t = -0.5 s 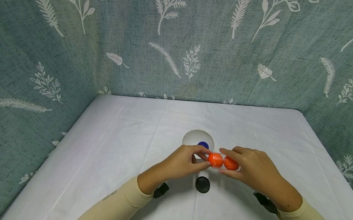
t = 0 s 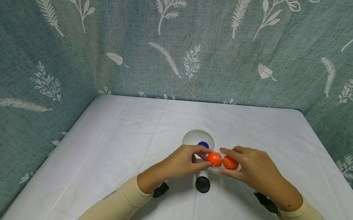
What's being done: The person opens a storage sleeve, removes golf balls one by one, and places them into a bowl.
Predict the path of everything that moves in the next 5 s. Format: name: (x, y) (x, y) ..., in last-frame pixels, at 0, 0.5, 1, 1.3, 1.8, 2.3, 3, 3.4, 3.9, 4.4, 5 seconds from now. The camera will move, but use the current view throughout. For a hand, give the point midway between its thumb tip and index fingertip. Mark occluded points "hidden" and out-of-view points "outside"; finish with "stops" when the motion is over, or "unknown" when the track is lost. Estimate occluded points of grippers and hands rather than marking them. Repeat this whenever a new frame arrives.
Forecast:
orange golf ball: (215, 160) (213, 160) (213, 160) (212, 159) (212, 159) (211, 157) (199, 144) (194, 138) (196, 139) (197, 139) (202, 143)
orange golf ball: (231, 162) (229, 162) (229, 162) (228, 162) (228, 161) (228, 160) (232, 160) (235, 161) (238, 163) (242, 164) hidden
blue golf ball: (203, 147) (203, 147) (203, 147) (203, 147) (203, 147) (203, 147) (203, 147) (203, 147) (203, 147) (202, 151) (194, 148)
left hand: (208, 160) (208, 160) (208, 161) (208, 160) (208, 159) (207, 158) (195, 145) (189, 139) (191, 139) (191, 139) (195, 139)

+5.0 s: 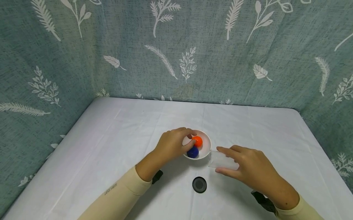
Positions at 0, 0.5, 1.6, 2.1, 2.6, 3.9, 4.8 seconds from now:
left hand: (191, 139) (202, 156) (205, 163) (205, 164) (205, 166) (204, 160) (205, 160)

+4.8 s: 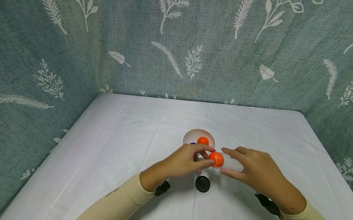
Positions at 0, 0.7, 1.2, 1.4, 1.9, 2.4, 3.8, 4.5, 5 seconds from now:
orange golf ball: (216, 160) (216, 160) (216, 160) (216, 160) (215, 159) (212, 156) (203, 149) (204, 150) (204, 152)
left hand: (210, 158) (209, 159) (209, 158) (209, 159) (208, 158) (206, 156) (198, 149) stops

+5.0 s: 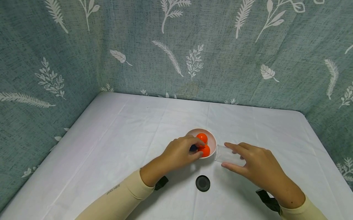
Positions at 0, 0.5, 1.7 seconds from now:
clear plastic storage sleeve: (231, 156) (233, 148) (235, 144)
right hand: (218, 155) (222, 146) (228, 140)

